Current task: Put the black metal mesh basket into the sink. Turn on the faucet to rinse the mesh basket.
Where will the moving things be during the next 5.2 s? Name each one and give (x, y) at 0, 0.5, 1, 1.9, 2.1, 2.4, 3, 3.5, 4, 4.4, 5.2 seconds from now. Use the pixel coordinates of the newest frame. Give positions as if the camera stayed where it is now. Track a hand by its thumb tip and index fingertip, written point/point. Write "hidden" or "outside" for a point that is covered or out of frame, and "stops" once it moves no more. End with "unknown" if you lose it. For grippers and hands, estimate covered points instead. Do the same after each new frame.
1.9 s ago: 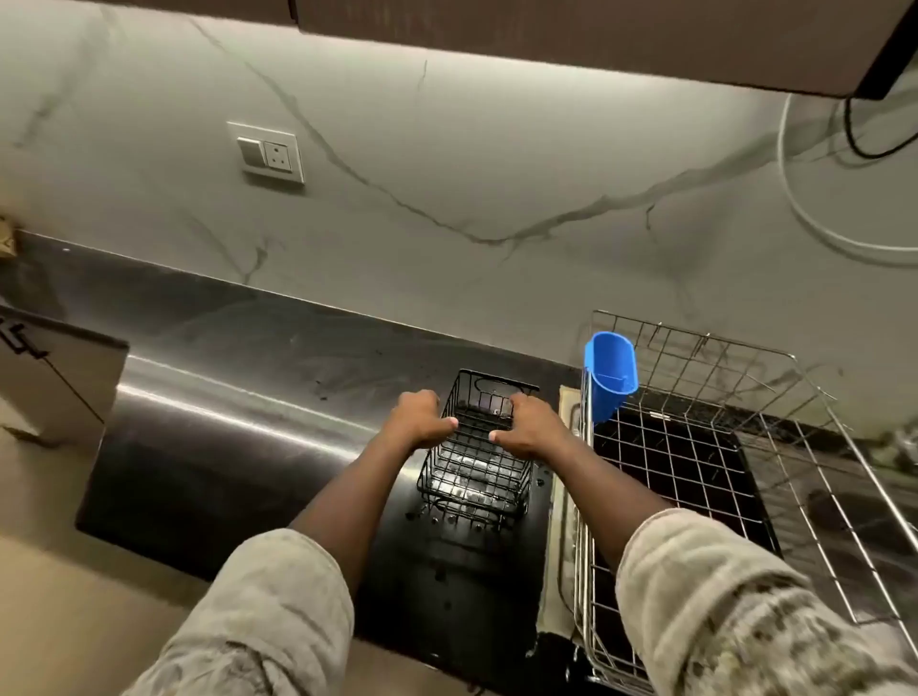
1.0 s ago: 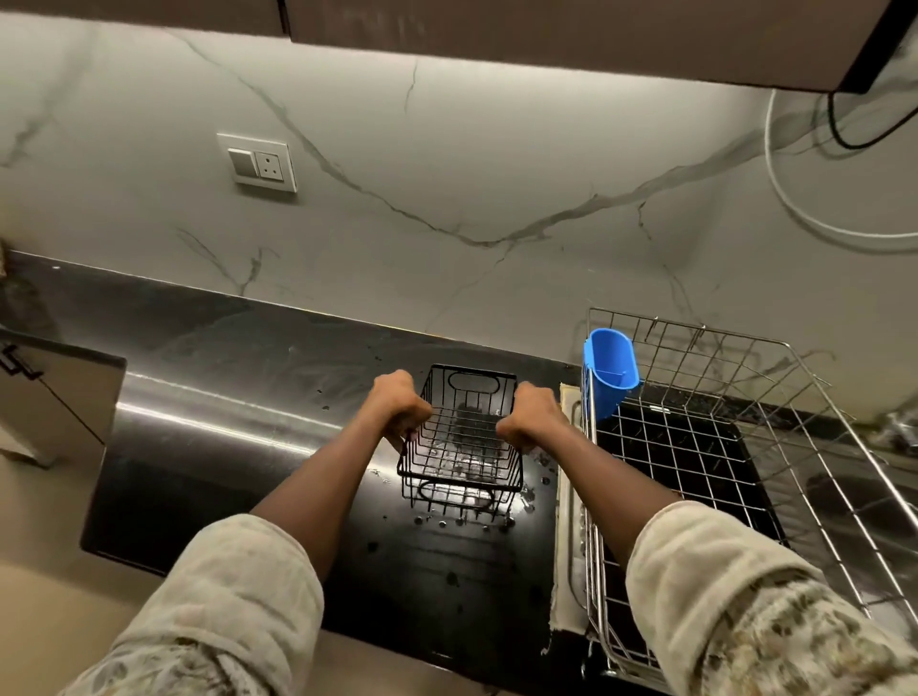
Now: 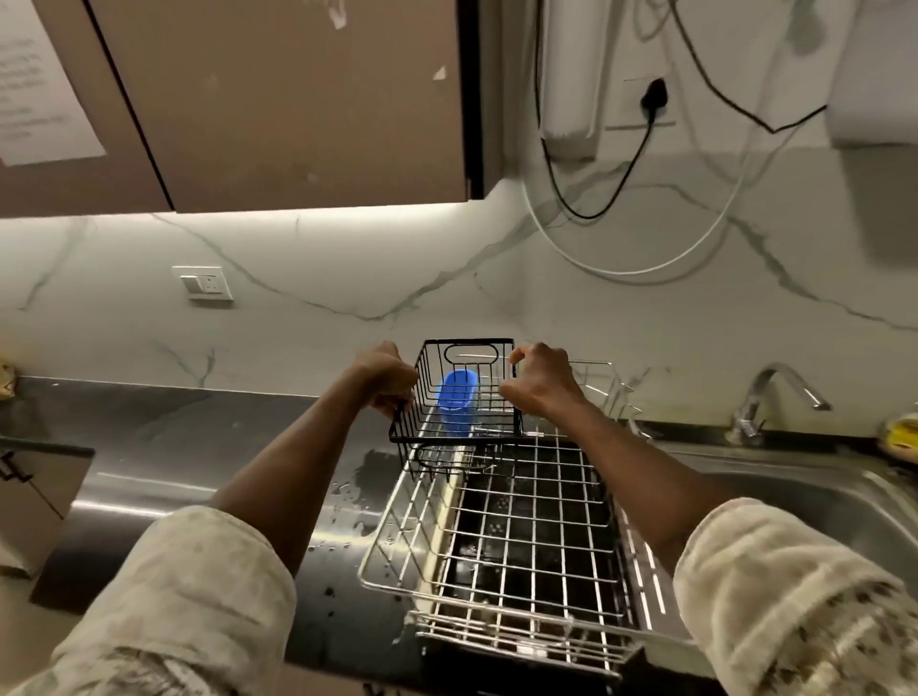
black wire mesh basket: (459, 405) (646, 404) (742, 436) (827, 539) (808, 545) (787, 555) (790, 561) (790, 561) (790, 561) (787, 563) (786, 578)
left hand: (406, 386)/(409, 387) (580, 396)/(576, 390) (681, 426)/(661, 418) (768, 524)/(769, 524) (748, 535)/(750, 535) (743, 555)/(734, 548) (737, 512)/(733, 523) (764, 427)/(767, 430) (732, 462)/(728, 472) (730, 540)/(718, 537) (725, 543)/(726, 550)
right hand: (517, 389)/(519, 369) (695, 388)/(695, 359) (802, 425)/(798, 401) (877, 541)/(854, 515) (864, 562)/(832, 522) (849, 576)/(820, 538) (833, 585)/(820, 557) (834, 550)/(824, 542) (815, 536)/(807, 531) (779, 516)/(776, 516) (740, 520)/(734, 528)

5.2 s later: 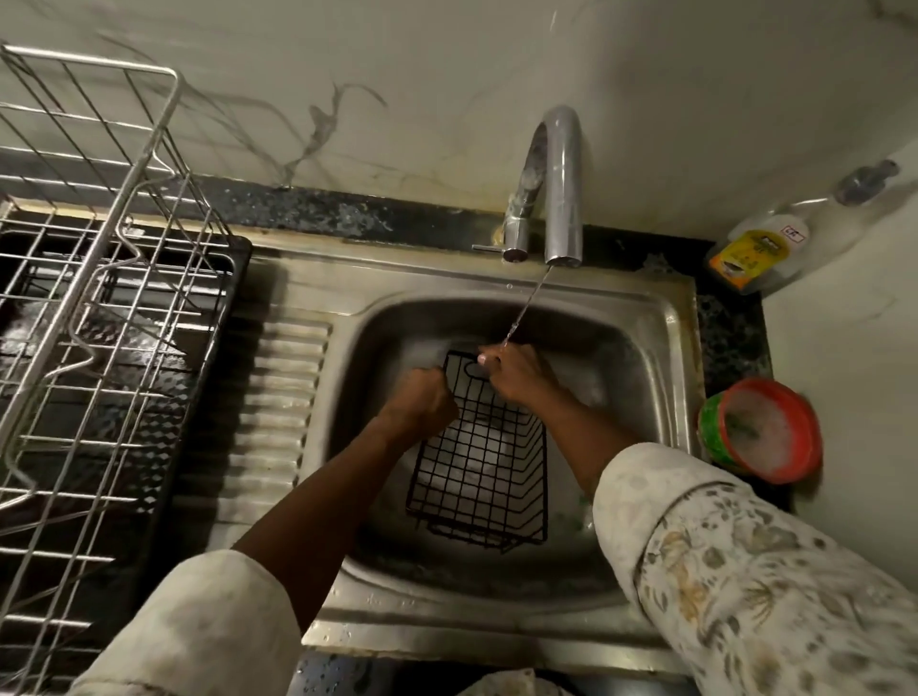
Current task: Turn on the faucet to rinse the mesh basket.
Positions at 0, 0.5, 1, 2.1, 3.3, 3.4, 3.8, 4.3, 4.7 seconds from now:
black wire mesh basket: (483, 451) (458, 412) (467, 381) (448, 357) (437, 372) (436, 372) (425, 385) (429, 392) (433, 395)
left hand: (441, 393)/(437, 404) (432, 366)/(421, 355) (446, 352)/(392, 315) (445, 326)/(391, 316) (429, 346)/(375, 346) (429, 350)/(375, 349) (408, 359)/(358, 364) (414, 369)/(364, 369) (423, 352)/(365, 357)
right hand: (481, 356)/(478, 360) (517, 352)/(512, 341) (527, 363)/(522, 360) (467, 416)/(468, 403) (491, 380)/(490, 353) (493, 372)/(498, 353) (478, 361)/(483, 349) (480, 362)/(478, 373) (492, 357)/(482, 354)

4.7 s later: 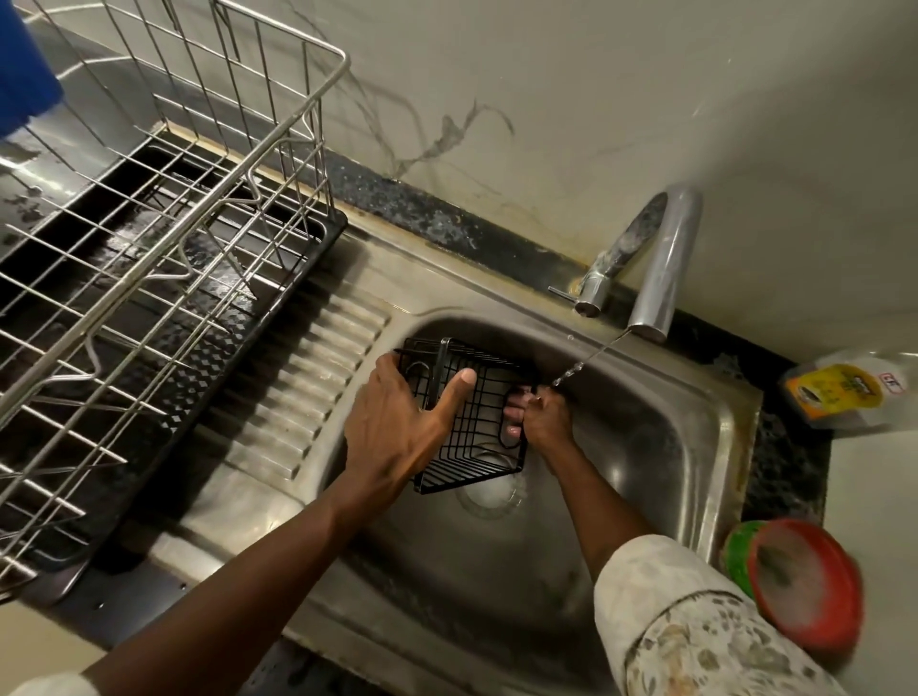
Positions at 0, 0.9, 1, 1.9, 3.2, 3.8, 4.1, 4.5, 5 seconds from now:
black wire mesh basket: (462, 416) (464, 446) (459, 434) (471, 439) (478, 437) (478, 437) (482, 438) (469, 443) (472, 435)
left hand: (469, 372)/(411, 357) (477, 388)/(443, 396) (471, 389)/(429, 383) (482, 407)/(456, 387) (489, 400)/(457, 393) (497, 401)/(460, 395) (498, 407)/(464, 401) (477, 417)/(446, 402) (468, 439)/(439, 418)
right hand: (527, 399)/(518, 393) (505, 368)/(511, 361) (514, 386)/(523, 383) (510, 415)/(516, 414) (484, 471)/(474, 437) (475, 470)/(485, 428) (466, 498)/(471, 449) (491, 427)/(507, 371) (500, 484)/(483, 442)

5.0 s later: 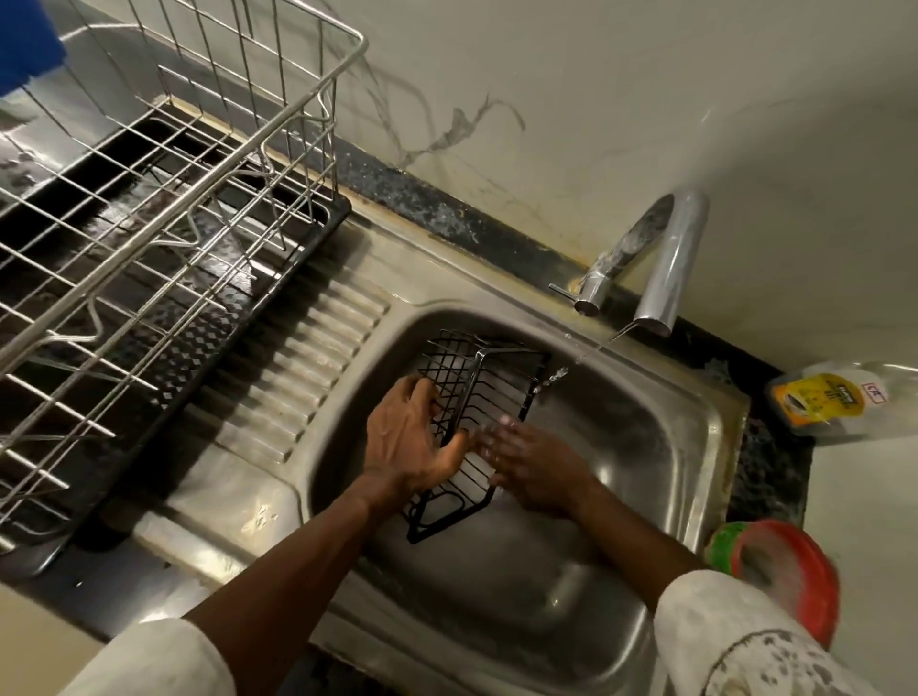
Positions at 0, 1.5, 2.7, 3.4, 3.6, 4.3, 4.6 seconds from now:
black wire mesh basket: (466, 428) (480, 384) (475, 391) (465, 396) (476, 400) (470, 411) (467, 407)
left hand: (464, 429)/(435, 408) (453, 386)/(413, 384) (497, 366)/(463, 310) (475, 370)/(451, 309) (497, 375)/(469, 310) (482, 385)/(455, 318) (474, 380)/(449, 316)
right hand: (491, 478)/(476, 436) (530, 402)/(495, 365) (528, 430)/(527, 395) (486, 423)/(493, 381) (487, 453)/(478, 409) (490, 441)/(492, 397) (505, 438)/(518, 382)

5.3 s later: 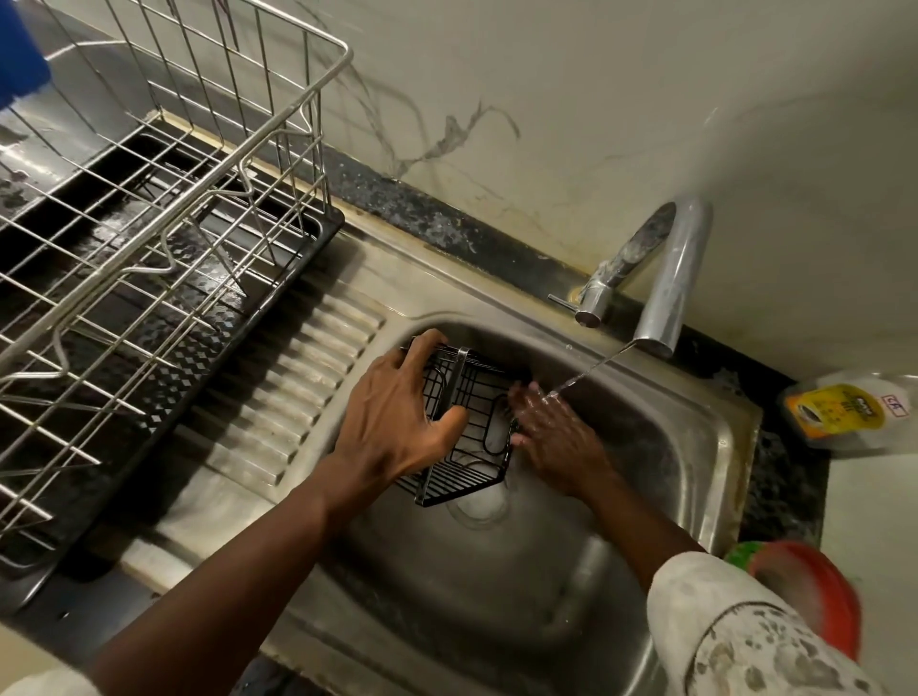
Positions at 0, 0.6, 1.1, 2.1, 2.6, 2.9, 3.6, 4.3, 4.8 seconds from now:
black wire mesh basket: (456, 425) (457, 432) (451, 437) (446, 436) (467, 448) (468, 450) (470, 452) (464, 432) (471, 429)
left hand: (460, 404)/(440, 331) (457, 417)/(439, 341) (452, 388)/(417, 366) (495, 412)/(431, 388) (481, 427)/(440, 398) (486, 437)/(442, 405) (485, 450)/(449, 409) (461, 470)/(418, 420) (483, 486)/(426, 423)
right hand: (515, 437)/(515, 395) (472, 438)/(484, 397) (501, 443)/(486, 390) (502, 419)/(481, 380) (494, 442)/(502, 398) (487, 475)/(477, 432) (506, 448)/(501, 400) (514, 423)/(490, 380) (538, 423)/(498, 386)

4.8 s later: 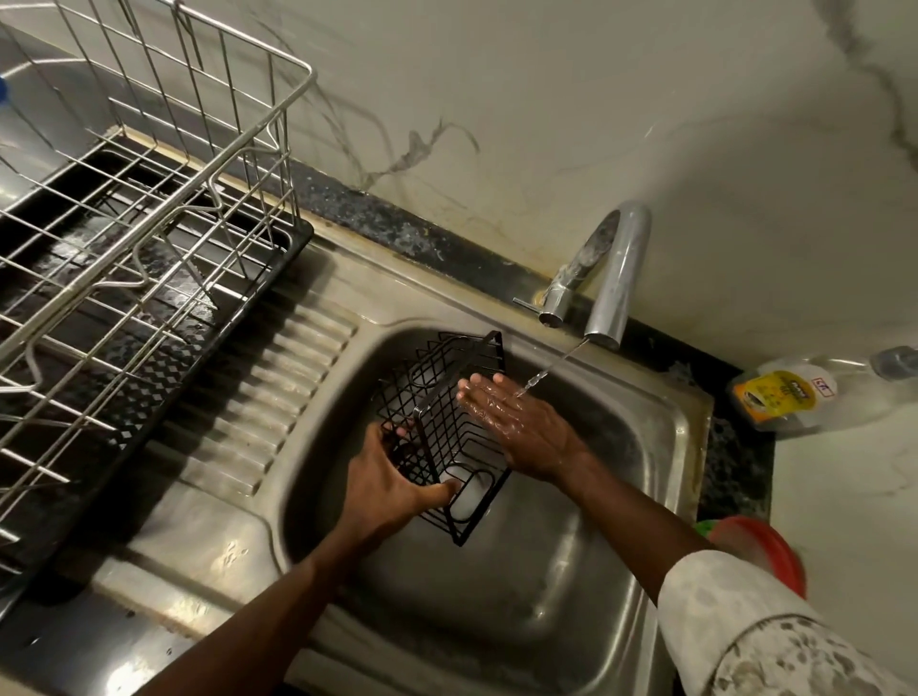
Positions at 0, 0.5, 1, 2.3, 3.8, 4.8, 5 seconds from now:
black wire mesh basket: (445, 431) (437, 400) (457, 398) (449, 397) (517, 452) (494, 429) (498, 426)
left hand: (458, 484)/(401, 427) (464, 474)/(422, 428) (468, 476)/(433, 421) (461, 472)/(433, 412) (510, 324)/(512, 372) (483, 311)/(489, 355) (467, 313)/(475, 353)
right hand: (509, 422)/(469, 388) (507, 394)/(498, 380) (455, 460)/(457, 425) (460, 446)/(467, 403) (528, 382)/(528, 399) (510, 350)/(517, 400) (471, 354)/(486, 396)

